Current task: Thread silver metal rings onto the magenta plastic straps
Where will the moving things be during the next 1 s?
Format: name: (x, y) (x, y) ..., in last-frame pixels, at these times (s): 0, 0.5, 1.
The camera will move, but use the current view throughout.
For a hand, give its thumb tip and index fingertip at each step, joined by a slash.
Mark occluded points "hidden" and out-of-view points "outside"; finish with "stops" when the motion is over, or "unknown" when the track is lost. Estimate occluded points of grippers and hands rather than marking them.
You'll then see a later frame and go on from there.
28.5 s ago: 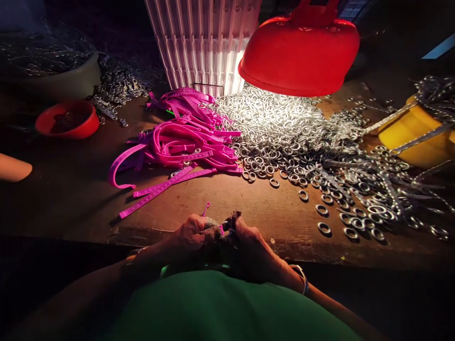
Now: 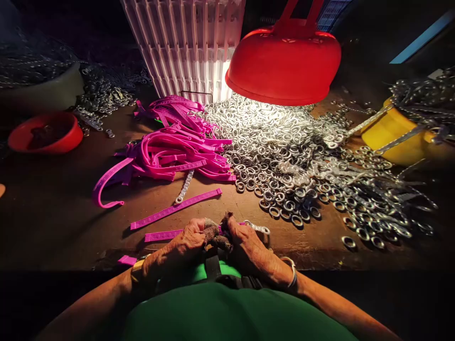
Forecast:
magenta plastic strap: (222, 229) (212, 234) (218, 227)
right hand: (222, 240)/(224, 231) (219, 245)/(221, 243) (225, 240)/(224, 234)

